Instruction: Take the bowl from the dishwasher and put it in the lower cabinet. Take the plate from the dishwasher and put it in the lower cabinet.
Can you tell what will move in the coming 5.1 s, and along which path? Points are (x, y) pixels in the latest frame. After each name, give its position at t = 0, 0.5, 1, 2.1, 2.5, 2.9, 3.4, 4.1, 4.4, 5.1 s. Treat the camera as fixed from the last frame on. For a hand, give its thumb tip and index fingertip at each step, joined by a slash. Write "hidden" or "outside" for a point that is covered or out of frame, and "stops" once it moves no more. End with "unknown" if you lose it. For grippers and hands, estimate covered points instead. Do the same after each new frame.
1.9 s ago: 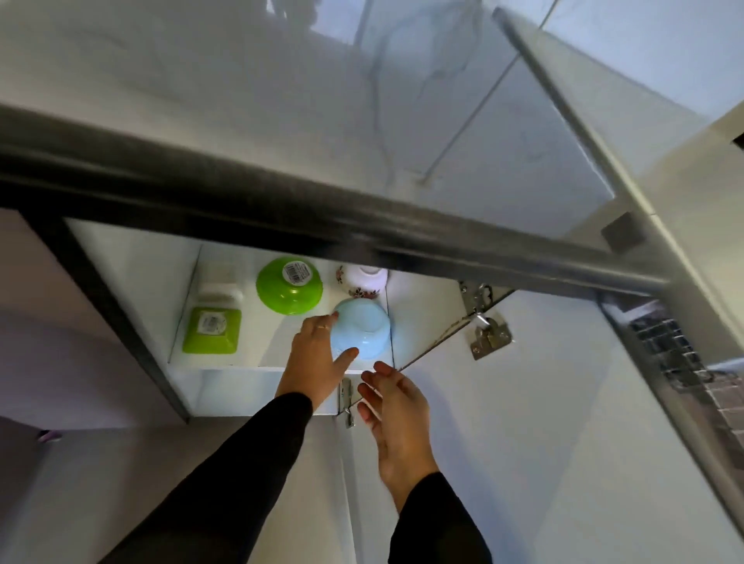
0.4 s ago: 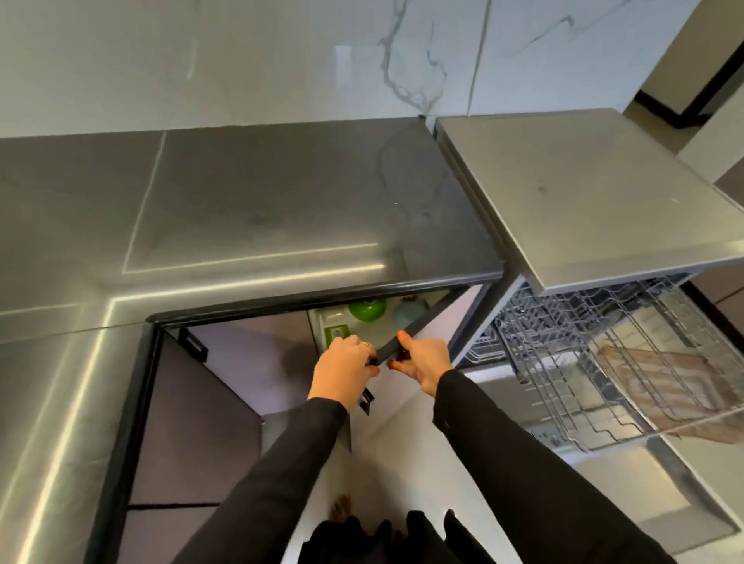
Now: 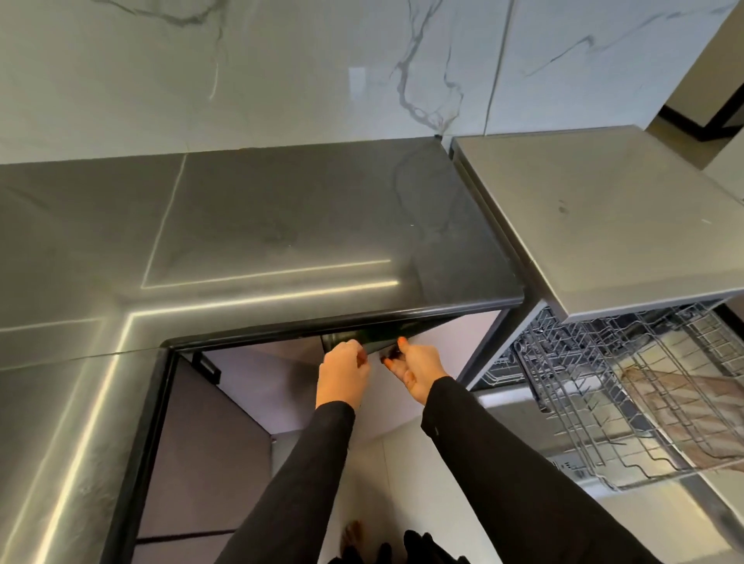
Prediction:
mauve cabinet door: (418, 374) (432, 364) (408, 362) (452, 365) stops
upper dishwasher wire rack: (634, 390) (634, 390) (634, 390) (634, 390) (634, 390) (641, 384) (601, 345) (566, 320) (563, 309) (549, 282)
lower dishwasher wire rack: (506, 366) (506, 366) (506, 366) (506, 366) (506, 366) (506, 366) (506, 366) (506, 366) (506, 366) (517, 343)
left hand: (365, 356)/(366, 357) (349, 321)/(350, 342) (346, 304)/(350, 322) (439, 335)/(448, 350) (687, 487)/(684, 502) (643, 474)/(637, 470) (600, 397)/(602, 391) (547, 324)/(559, 327) (552, 324)/(564, 328) (549, 328)/(556, 334)
right hand: (398, 341)/(393, 343) (408, 318)/(389, 331) (399, 302)/(376, 313) (608, 405)/(604, 390) outside (705, 449)/(695, 453) (659, 385)/(649, 378) (602, 321)/(612, 325) (605, 325)/(616, 320) (550, 366)/(547, 357)

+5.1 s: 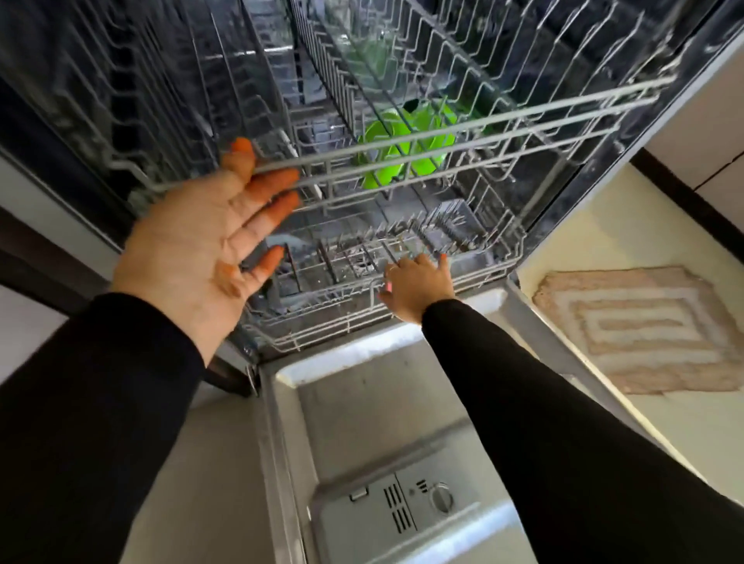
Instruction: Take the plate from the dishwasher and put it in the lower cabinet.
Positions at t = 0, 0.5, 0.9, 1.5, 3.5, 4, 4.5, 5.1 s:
upper dishwasher wire rack: (360, 99) (378, 42) (371, 24) (355, 42) stops
lower dishwasher wire rack: (378, 262) (417, 318) (461, 412) (481, 429) stops
green leaf-pattern plate: (385, 149) (385, 149) (385, 149) (385, 149) (449, 463) (396, 429) (351, 401) (293, 435)
green leaf-pattern plate: (431, 137) (431, 137) (431, 137) (431, 137) (559, 262) (561, 427) (500, 462) (399, 494)
left hand: (242, 154)/(257, 168) (255, 135)/(283, 152) (248, 132)/(263, 149) (371, 400)/(384, 397) (475, 503)/(472, 518) (483, 544)/(501, 516) outside (252, 520)/(273, 458)
right hand: (386, 289)/(387, 273) (438, 399)/(455, 407) outside outside (600, 275)/(594, 274) (713, 546)/(627, 507) unknown

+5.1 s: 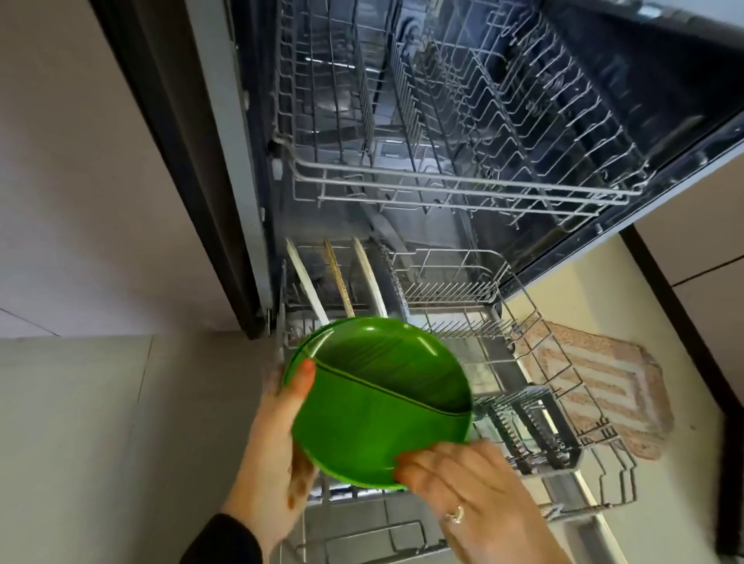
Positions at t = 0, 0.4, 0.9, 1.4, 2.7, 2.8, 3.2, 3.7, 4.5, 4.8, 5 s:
green leaf-pattern plate: (380, 400) (308, 403) (291, 392) (292, 380) (233, 342) (230, 342) (222, 353) (211, 351) (124, 365) (134, 387) (124, 406)
gray speckled plate: (393, 283) (393, 283) (389, 291) (438, 335) (347, 355) (348, 352) (357, 340) (373, 324) (267, 298) (267, 320) (268, 334)
white plate: (369, 279) (369, 279) (369, 279) (369, 279) (370, 290) (374, 295) (432, 351) (416, 385) (271, 437) (270, 453) (278, 451)
tan speckled plate: (339, 279) (339, 279) (339, 279) (339, 279) (339, 279) (339, 279) (339, 279) (340, 281) (340, 284) (348, 298) (360, 306)
left hand: (314, 360)/(314, 348) (261, 411)/(267, 388) (243, 395)/(257, 375) (218, 377)/(256, 360) (167, 342)/(174, 336) (165, 342)/(170, 333) (145, 360)/(130, 330) (151, 377)/(169, 351) (90, 416)/(95, 371) (92, 428)/(68, 375) (50, 422)/(50, 380)
right hand: (412, 473)/(393, 461) (419, 305)/(426, 286) (394, 311)/(396, 309) (446, 433)/(446, 415) (368, 293)/(374, 288) (372, 292)/(374, 291) (436, 407)/(438, 403) (359, 490)/(354, 487) (326, 306)/(339, 300) (347, 295)/(343, 303) (363, 290)/(363, 291)

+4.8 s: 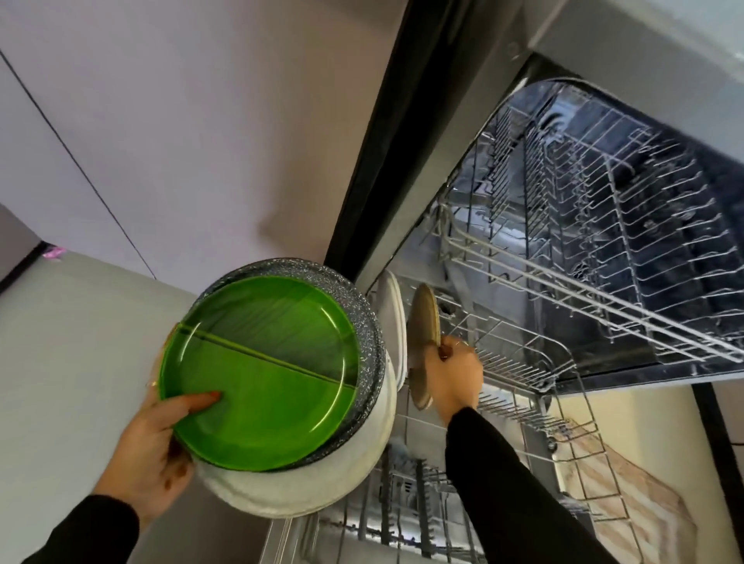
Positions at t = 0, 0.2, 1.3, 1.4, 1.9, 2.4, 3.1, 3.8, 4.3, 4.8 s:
green leaf-pattern plate: (259, 372) (253, 388) (250, 349) (241, 342) (197, 332) (208, 355) (323, 416) hidden hidden hidden
gray speckled plate: (367, 349) (368, 363) (400, 344) (392, 338) (345, 307) (333, 332) (634, 462) hidden hidden hidden
white plate: (331, 471) (342, 473) (403, 441) (394, 436) (346, 385) (331, 406) outside hidden hidden hidden
tan speckled plate: (423, 345) (434, 357) (445, 458) (432, 451) (358, 412) (340, 421) outside hidden hidden hidden
white plate: (392, 326) (392, 326) (392, 326) (392, 326) (392, 326) (398, 335) outside hidden hidden hidden
left hand: (215, 394)/(207, 339) (193, 378)/(197, 340) (205, 402)/(211, 394) (199, 404)/(220, 375) (144, 398)/(170, 365) (158, 411)/(175, 359) (177, 506)/(231, 441) unknown
right hand: (433, 348)/(427, 353) (454, 350)/(452, 351) (371, 516)/(361, 515) (359, 512)/(348, 508) (423, 389)/(423, 374) (417, 352)/(415, 351) outside unknown

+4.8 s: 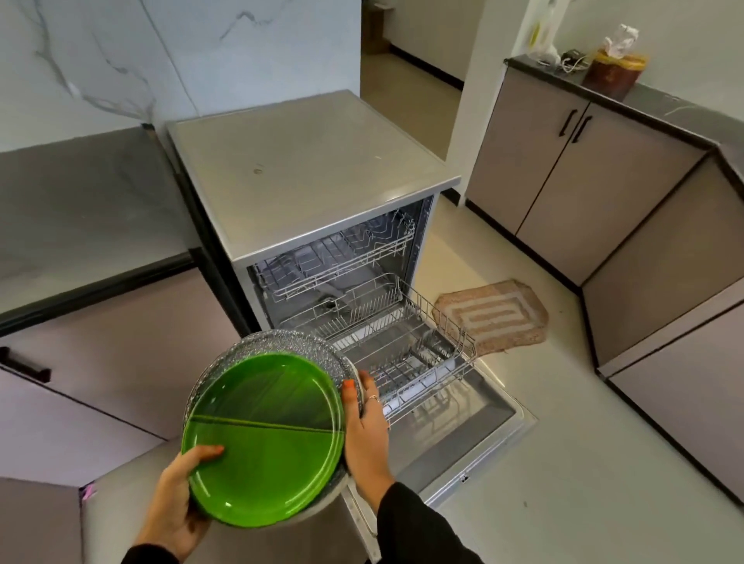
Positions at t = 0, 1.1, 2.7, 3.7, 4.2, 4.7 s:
lower dishwasher wire rack: (384, 347) (384, 347) (384, 347) (372, 339) (338, 302) (332, 300)
green leaf-pattern plate: (264, 438) (300, 387) (313, 386) (275, 408) (269, 407) (262, 405)
gray speckled plate: (296, 345) (302, 343) (300, 337) (259, 355) (251, 358) (244, 362)
white plate: hidden (350, 383) (361, 362) (330, 382) (318, 380) (306, 378)
metal spoon: hidden (375, 374) (309, 387) (274, 408) (267, 406) (260, 403)
left hand: (226, 451)/(241, 431) (286, 413)/(289, 400) (296, 410)/(299, 398) (270, 431)/(268, 427) unknown
right hand: (344, 382)/(356, 365) (382, 372)/(376, 372) (336, 399)/(322, 395) (375, 370)/(377, 377) (336, 325)/(338, 322) (319, 335)/(319, 332)

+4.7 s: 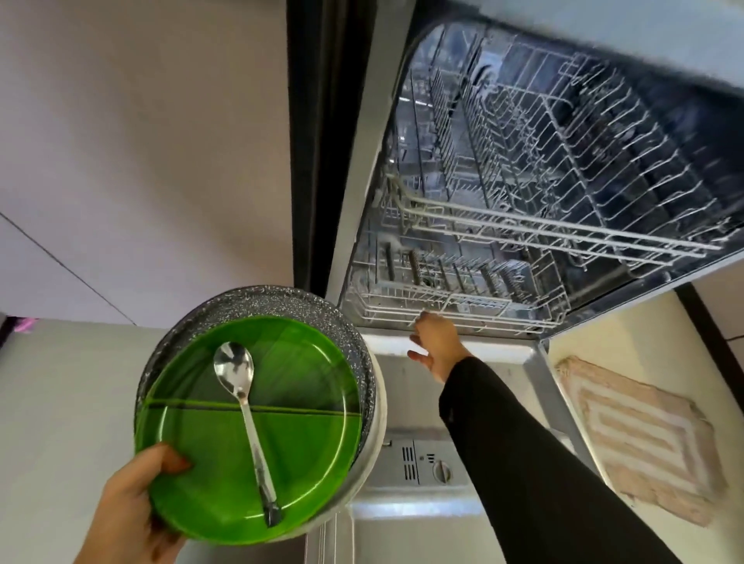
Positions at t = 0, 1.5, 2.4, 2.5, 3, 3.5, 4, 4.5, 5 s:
mauve cabinet door: (151, 163) (151, 163) (229, 234) (239, 288) (329, 307) (372, 329) stops
lower dishwasher wire rack: (459, 279) outside outside outside outside outside outside hidden hidden
green leaf-pattern plate: (249, 428) hidden hidden hidden hidden hidden outside (84, 352) (190, 309)
gray speckled plate: (267, 303) hidden hidden hidden hidden hidden outside (99, 274) (189, 260)
white plate: (375, 424) hidden hidden hidden hidden hidden outside (119, 376) (187, 351)
metal spoon: (248, 421) hidden hidden hidden hidden hidden outside (171, 338) (247, 298)
right hand: (417, 326)/(416, 318) outside outside outside outside unknown

